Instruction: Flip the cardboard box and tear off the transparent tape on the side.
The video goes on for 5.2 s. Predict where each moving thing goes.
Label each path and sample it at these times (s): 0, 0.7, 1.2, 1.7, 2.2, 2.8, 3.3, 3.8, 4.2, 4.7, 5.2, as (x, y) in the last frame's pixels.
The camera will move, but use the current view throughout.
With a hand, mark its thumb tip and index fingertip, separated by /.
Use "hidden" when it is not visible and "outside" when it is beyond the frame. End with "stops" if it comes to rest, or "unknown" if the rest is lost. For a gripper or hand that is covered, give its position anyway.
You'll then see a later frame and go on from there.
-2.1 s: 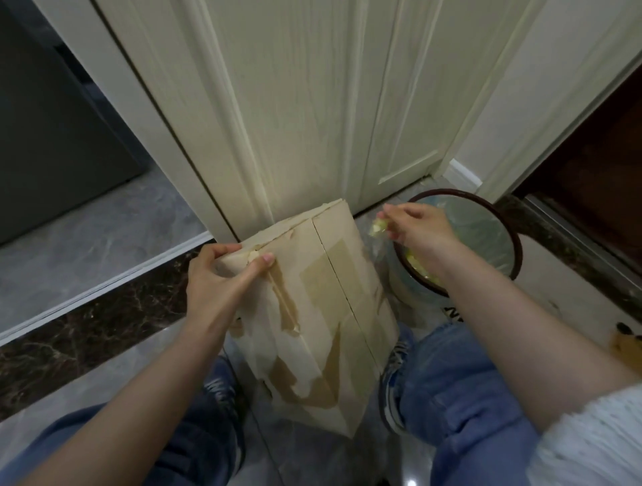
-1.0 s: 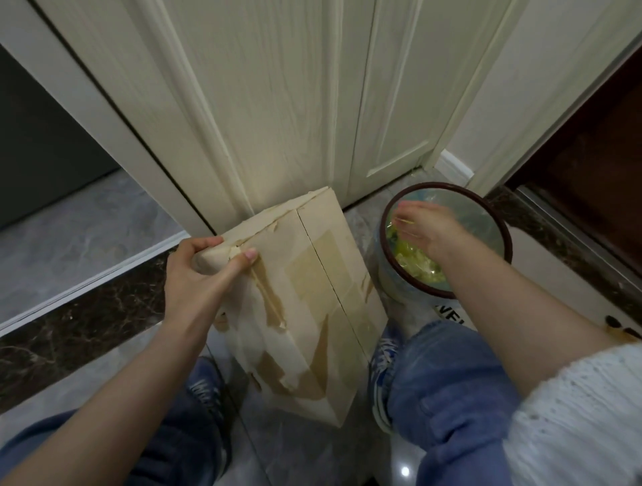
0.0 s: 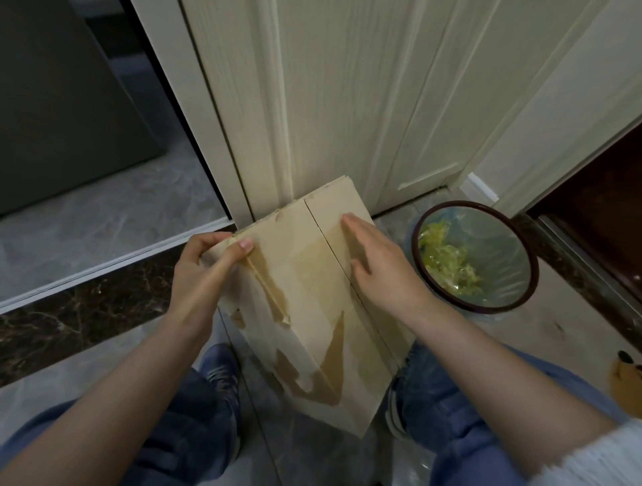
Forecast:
cardboard box: (316, 304) (321, 309) (320, 313) (316, 314) (310, 325) (314, 323) (311, 312) stops
left hand: (249, 240)/(241, 234) (253, 240)/(247, 239) (255, 243)/(248, 240) (255, 241)/(240, 240) (269, 251)/(246, 245) (249, 244)/(239, 246) (244, 238)/(231, 244) (250, 241)/(235, 240) (248, 242)/(236, 244) (259, 246)/(239, 245) (247, 244)/(233, 246)
right hand: (357, 259)/(347, 212) (346, 253)/(328, 230) (340, 258)/(334, 253) (329, 266)/(320, 251) (314, 280)/(308, 263) (305, 283)/(300, 271) (312, 276)/(289, 253) (317, 266)/(296, 249) (316, 265)/(300, 260) (324, 264)/(302, 259) (328, 272)/(296, 256)

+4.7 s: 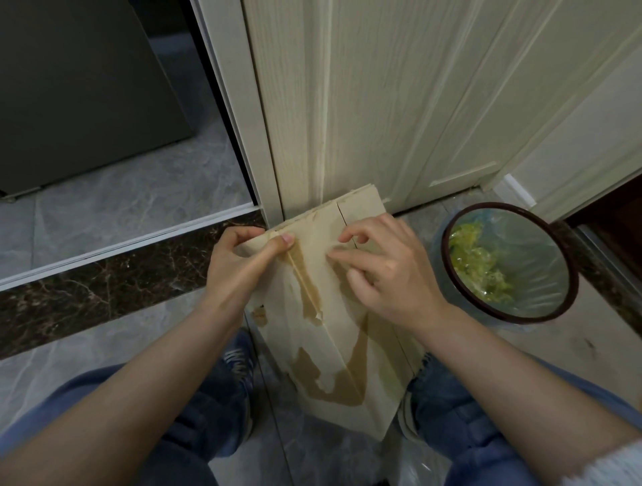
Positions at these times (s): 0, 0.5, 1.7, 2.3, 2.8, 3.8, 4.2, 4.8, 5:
cardboard box: (335, 312) (336, 309) (332, 302) (325, 311) (323, 306) (318, 307) (315, 305) (319, 303) (321, 301)
strip of transparent tape: hidden hidden (330, 254) (330, 264) (329, 265) (316, 263) (330, 257) (324, 254) (323, 257)
left hand: (293, 233)/(270, 231) (280, 231)/(264, 231) (293, 233)/(266, 229) (292, 243)/(262, 234) (296, 242)/(261, 230) (289, 241)/(257, 232) (276, 234)/(252, 232) (268, 228)/(249, 230) (268, 227)/(249, 230)
right hand: (357, 257)/(334, 250) (360, 265)/(328, 247) (325, 249)/(332, 255) (327, 256)/(323, 267) (320, 260)/(325, 264) (306, 253)/(321, 264) (330, 255)/(327, 262) (348, 263)/(316, 239) (333, 273)/(314, 251)

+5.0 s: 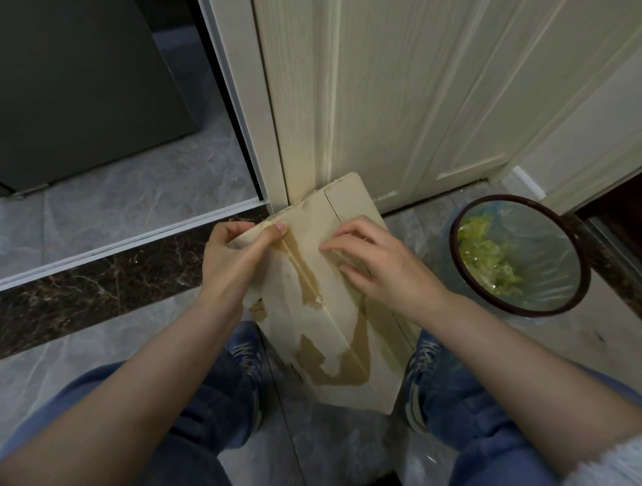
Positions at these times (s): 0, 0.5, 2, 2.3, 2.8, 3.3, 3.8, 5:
strip of transparent tape: (332, 251) (336, 251) (351, 237) (349, 236) (353, 233) (363, 235) (361, 227) (369, 230)
right hand: (343, 266)/(324, 244) (335, 255)/(336, 246) (364, 236)/(349, 228) (355, 241)/(345, 221) (360, 231)/(359, 237) (373, 231)/(367, 227) (368, 222)/(351, 220) (382, 224)/(377, 228)

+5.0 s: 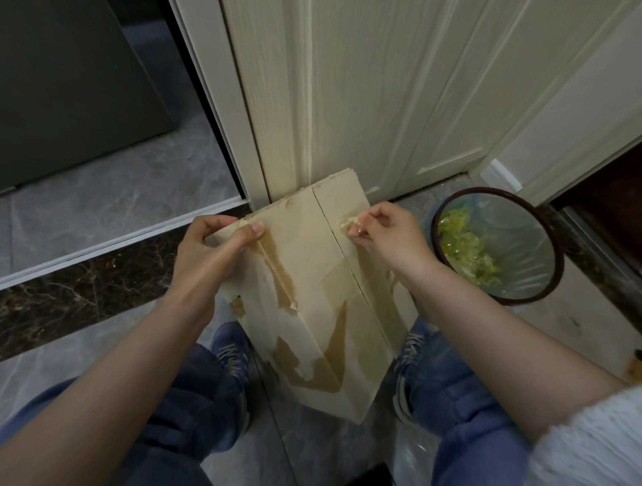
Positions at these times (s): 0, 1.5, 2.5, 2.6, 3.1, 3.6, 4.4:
strip of transparent tape: (349, 225) (348, 218) (367, 224) (367, 224) (367, 210) (357, 221) (360, 220)
left hand: (263, 219)/(243, 216) (230, 213)/(230, 219) (254, 221)/(244, 217) (258, 221)/(242, 217) (260, 216)/(239, 216) (251, 214)/(236, 216) (245, 212)/(236, 217)
right hand: (362, 219)/(358, 224) (353, 205)/(344, 175) (371, 213)/(382, 215) (370, 215)/(383, 216) (363, 211)/(381, 196) (351, 211)/(358, 197) (358, 212)/(368, 219)

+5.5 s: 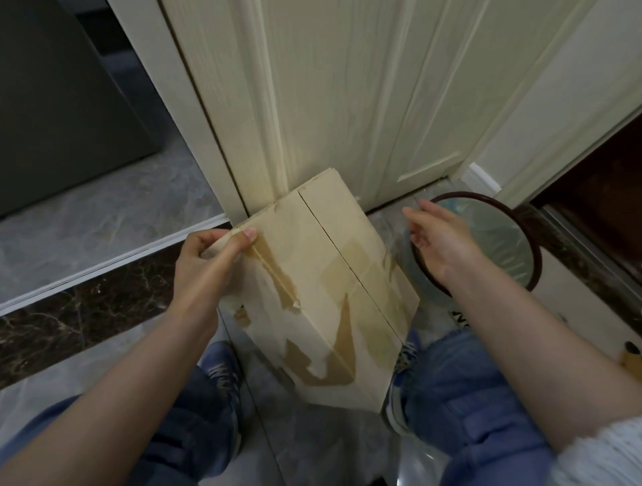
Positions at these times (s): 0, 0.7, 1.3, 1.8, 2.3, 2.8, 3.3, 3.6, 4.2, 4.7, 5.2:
cardboard box: (317, 295) (364, 287) (346, 285) (320, 312) (334, 299) (342, 276) (354, 245) (352, 225) (345, 233) (346, 234) (335, 240)
left hand: (248, 228)/(235, 230) (307, 218)/(285, 223) (259, 216)/(252, 224) (196, 196)/(214, 216) (200, 182)/(250, 216) (222, 197)/(243, 215) (255, 201)/(266, 229) (256, 205)/(262, 210) (259, 234)/(256, 201) (276, 246)/(244, 202) (262, 243)/(243, 200)
right hand: (402, 210)/(414, 200) (463, 217)/(483, 207) (393, 218)/(400, 217) (360, 238)/(364, 249) (379, 236)/(384, 243) (401, 230)/(405, 229) (416, 215)/(421, 218) (425, 202)/(422, 215) (418, 202)/(418, 217) (420, 203)/(420, 219) (402, 202)/(408, 212)

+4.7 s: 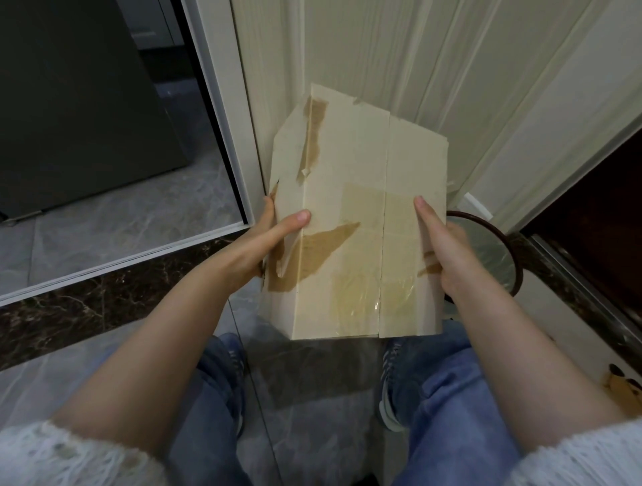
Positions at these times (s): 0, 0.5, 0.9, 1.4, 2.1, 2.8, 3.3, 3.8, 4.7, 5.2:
cardboard box: (356, 218) (347, 223) (341, 238) (331, 245) (323, 245) stops
left hand: (309, 208)/(278, 192) (299, 206)/(278, 190) (289, 217)/(277, 213) (293, 226)/(272, 215) (296, 221)/(264, 222) (294, 226)/(261, 224) (300, 230)/(262, 222) (297, 217)/(267, 224) (291, 220)/(260, 224) (290, 224)/(268, 227)
right hand: (414, 197)/(415, 217) (400, 196)/(405, 211) (411, 195)/(430, 180) (340, 220)/(334, 182) (329, 223)/(318, 188) (327, 220)/(321, 209) (327, 217)/(325, 214) (330, 222)/(317, 199) (335, 216)/(324, 196) (329, 222)/(316, 207)

